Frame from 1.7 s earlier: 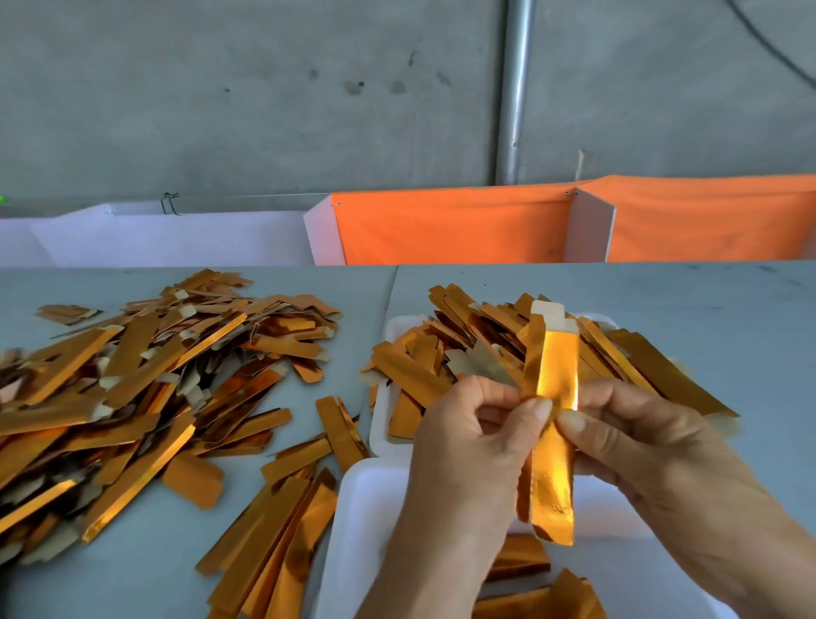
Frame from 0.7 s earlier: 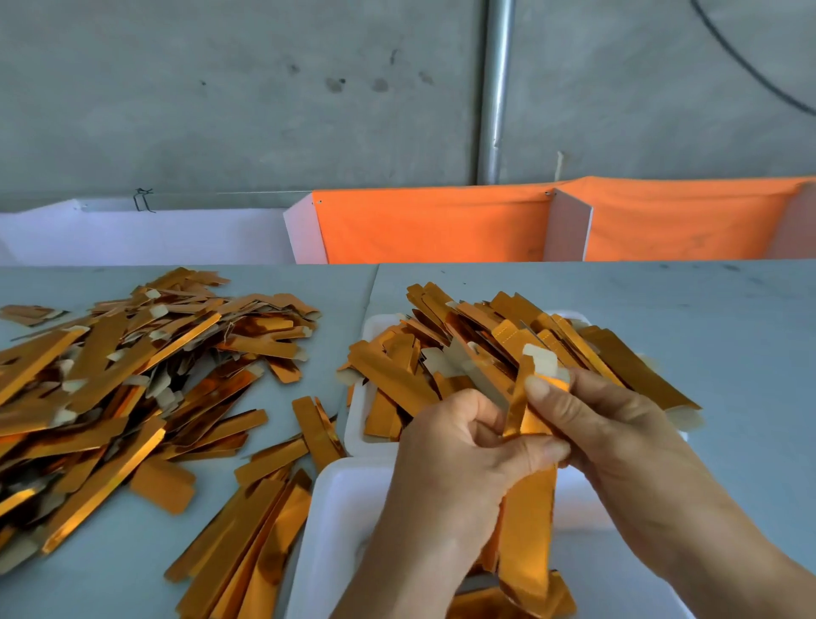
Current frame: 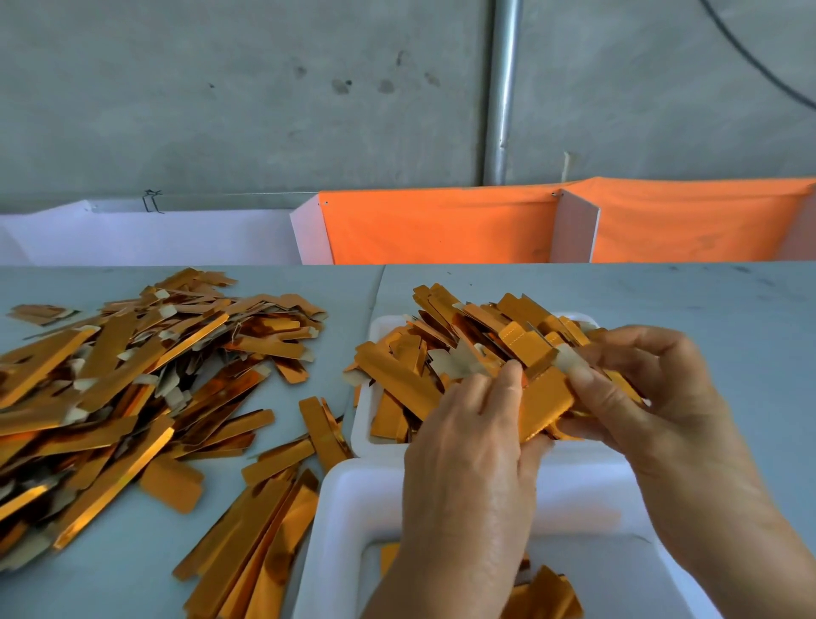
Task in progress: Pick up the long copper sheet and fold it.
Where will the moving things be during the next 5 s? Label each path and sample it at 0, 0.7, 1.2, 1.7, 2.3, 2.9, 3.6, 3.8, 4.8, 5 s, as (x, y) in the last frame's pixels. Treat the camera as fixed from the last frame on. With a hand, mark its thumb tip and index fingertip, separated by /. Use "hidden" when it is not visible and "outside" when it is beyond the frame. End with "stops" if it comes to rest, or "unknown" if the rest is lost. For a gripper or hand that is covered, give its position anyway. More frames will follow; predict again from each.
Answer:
long copper foil sheet: (535, 408) (541, 413) (546, 417) (548, 422) (547, 423) (559, 417) (560, 428) (559, 427) (554, 438) (559, 450)
left hand: (572, 451)/(530, 357) (565, 420)/(544, 332) (561, 498)/(536, 421) (572, 427)/(550, 351) (562, 422)/(551, 357) (593, 421)/(577, 353) (576, 437)/(557, 358) (572, 435)/(555, 352) (565, 418)/(569, 391) (570, 427)/(570, 423)
right hand: (581, 374)/(592, 347) (557, 415)/(545, 401) (561, 405)/(545, 418) (560, 392)/(540, 416) (559, 404)/(523, 412) (580, 418)/(554, 425) (578, 397)/(537, 420) (572, 404)/(530, 420) (583, 418)/(583, 391) (577, 432)/(559, 400)

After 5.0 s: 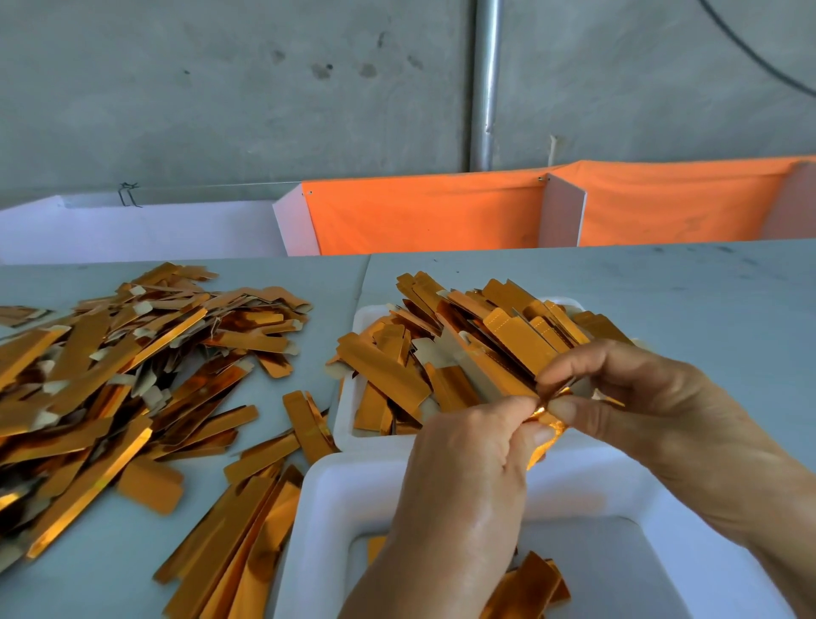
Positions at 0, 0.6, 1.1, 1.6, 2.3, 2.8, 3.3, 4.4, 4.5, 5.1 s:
long copper foil sheet: (542, 437) (544, 446) (541, 447) (535, 407) (521, 407) (520, 408) (524, 410) (524, 437) stops
left hand: (553, 413)/(553, 408) (549, 438)/(557, 442) (533, 432)/(549, 454) (562, 416)/(548, 368) (562, 422)/(556, 368) (568, 426)/(562, 348) (563, 437)/(588, 389) (549, 448)/(553, 374) (546, 452)/(555, 378) (537, 449)/(541, 372)
right hand: (559, 418)/(541, 386) (589, 391)/(577, 377) (583, 390)/(572, 384) (589, 376)/(547, 368) (578, 395)/(550, 393) (608, 388)/(540, 372) (619, 422)/(553, 381) (548, 431)/(538, 419) (559, 445)/(541, 429) (541, 422)/(538, 414)

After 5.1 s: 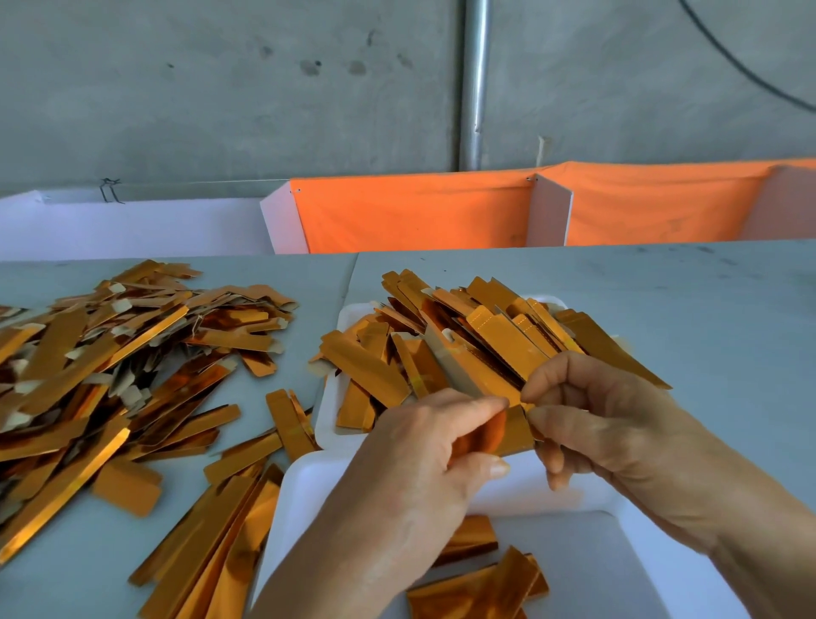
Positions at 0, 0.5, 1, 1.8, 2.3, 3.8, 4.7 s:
long copper foil sheet: (500, 434) (500, 432) (497, 423) (507, 379) (469, 399) (502, 423) (490, 426)
left hand: (515, 444)/(520, 368) (520, 444)/(526, 365) (525, 440)/(536, 382) (478, 416)/(487, 297) (465, 393)/(501, 378) (538, 452)/(531, 390) (530, 450)/(526, 395)
right hand: (519, 418)/(517, 409) (553, 426)/(520, 406) (544, 413)/(521, 413) (511, 451)/(505, 397) (512, 379)/(510, 357) (510, 420)/(536, 419) (524, 429)/(516, 405)

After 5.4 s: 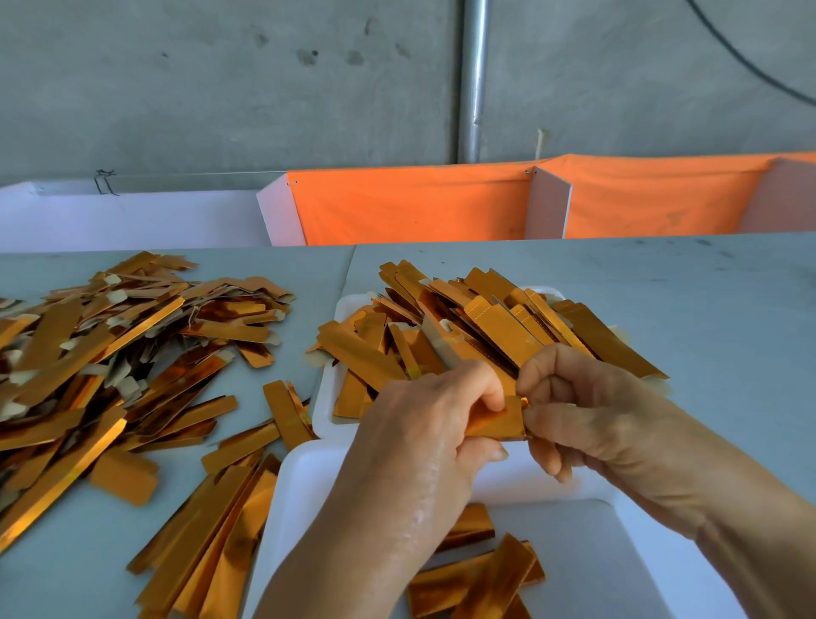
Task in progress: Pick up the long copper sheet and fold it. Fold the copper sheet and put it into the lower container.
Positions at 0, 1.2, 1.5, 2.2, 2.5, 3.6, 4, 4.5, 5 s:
long copper foil sheet: (492, 421) (495, 424) (454, 559) stops
long copper foil sheet with pale backing: (440, 345) (440, 345) (440, 345) (423, 338) (445, 314) (485, 376) (491, 367) (507, 365) (505, 386)
left hand: (530, 440)/(513, 402) (538, 449)/(512, 410) (463, 370)/(449, 395) (417, 346)/(433, 335) (435, 343)/(461, 331) (474, 396)/(497, 354) (484, 388)/(500, 352) (510, 393)/(485, 332) (534, 418)/(524, 389)
right hand: (515, 426)/(513, 401) (517, 405)/(500, 413) (514, 428)/(516, 446) (517, 399)/(474, 382) (499, 406)/(467, 408) (522, 375)/(501, 357) (515, 374)/(509, 361) (512, 381)/(506, 379) (542, 328)/(538, 418)

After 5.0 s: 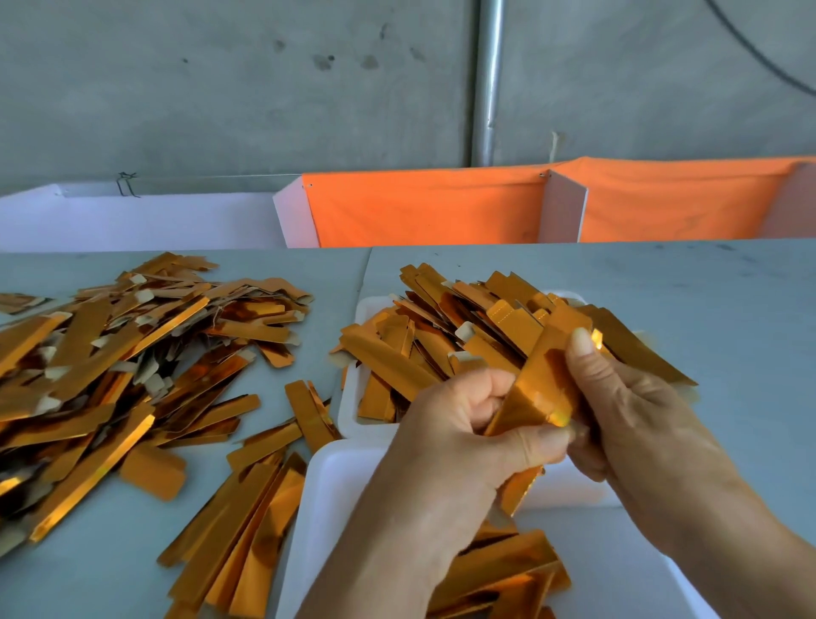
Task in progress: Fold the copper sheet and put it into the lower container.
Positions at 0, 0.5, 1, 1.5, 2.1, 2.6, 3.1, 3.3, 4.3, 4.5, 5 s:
long copper foil sheet with pale backing: (541, 389) (535, 385) (538, 397) (531, 387) (541, 387) (547, 400) (544, 397) (541, 392) (536, 406) (535, 401) (538, 400)
left hand: (569, 423)/(557, 393) (568, 395)/(518, 375) (568, 418)/(535, 396) (517, 405)/(511, 398) (555, 407)/(541, 322) (502, 482)/(514, 393) (555, 421)/(559, 340) (547, 415)/(551, 336) (537, 431)/(547, 370) stops
right hand: (576, 332)/(573, 423) (587, 341)/(574, 350) (569, 352)/(553, 338) (580, 354)/(553, 363) (586, 380)/(559, 379) (573, 427)/(560, 405) (583, 395)/(569, 386) (588, 383)/(575, 381) (554, 394)/(574, 378) (572, 393)/(573, 382) (591, 390)/(578, 388)

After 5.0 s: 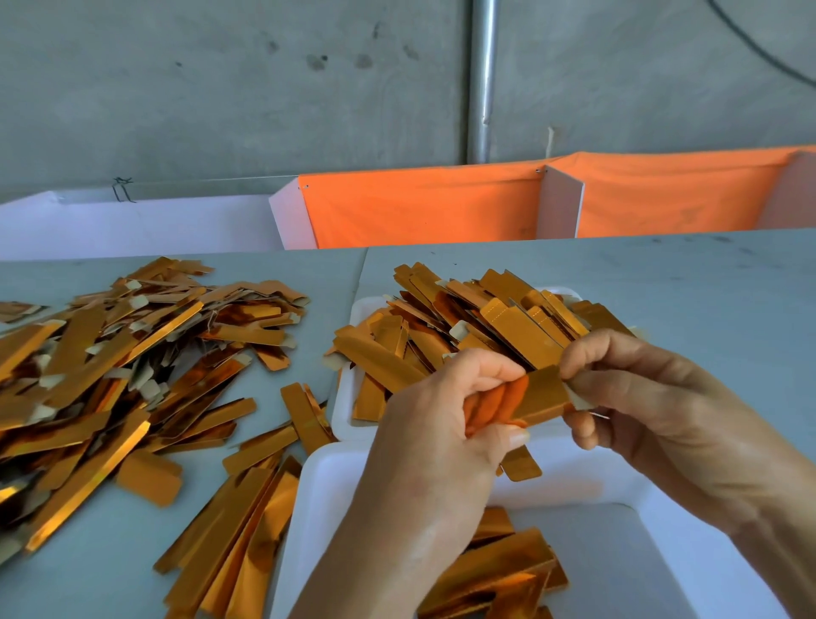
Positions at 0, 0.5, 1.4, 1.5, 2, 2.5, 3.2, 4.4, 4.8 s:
long copper foil sheet with pale backing: (528, 400) (523, 398) (522, 404) (524, 406) (522, 415) (531, 407) (537, 423) (514, 399) (514, 387)
left hand: (531, 425)/(536, 367) (525, 424)/(532, 363) (521, 429)/(534, 374) (519, 429)/(529, 384) (521, 431)/(542, 400) (522, 430)/(575, 376) (527, 448)/(540, 391) (486, 371)/(519, 353) (526, 387)/(498, 295)
right hand: (580, 388)/(567, 387) (580, 369)/(551, 372) (551, 406)/(550, 384) (547, 410)/(550, 385) (554, 417)/(543, 394) (588, 389)/(543, 367) (596, 404)/(548, 393) (554, 341)/(543, 375) (542, 375)/(539, 368)

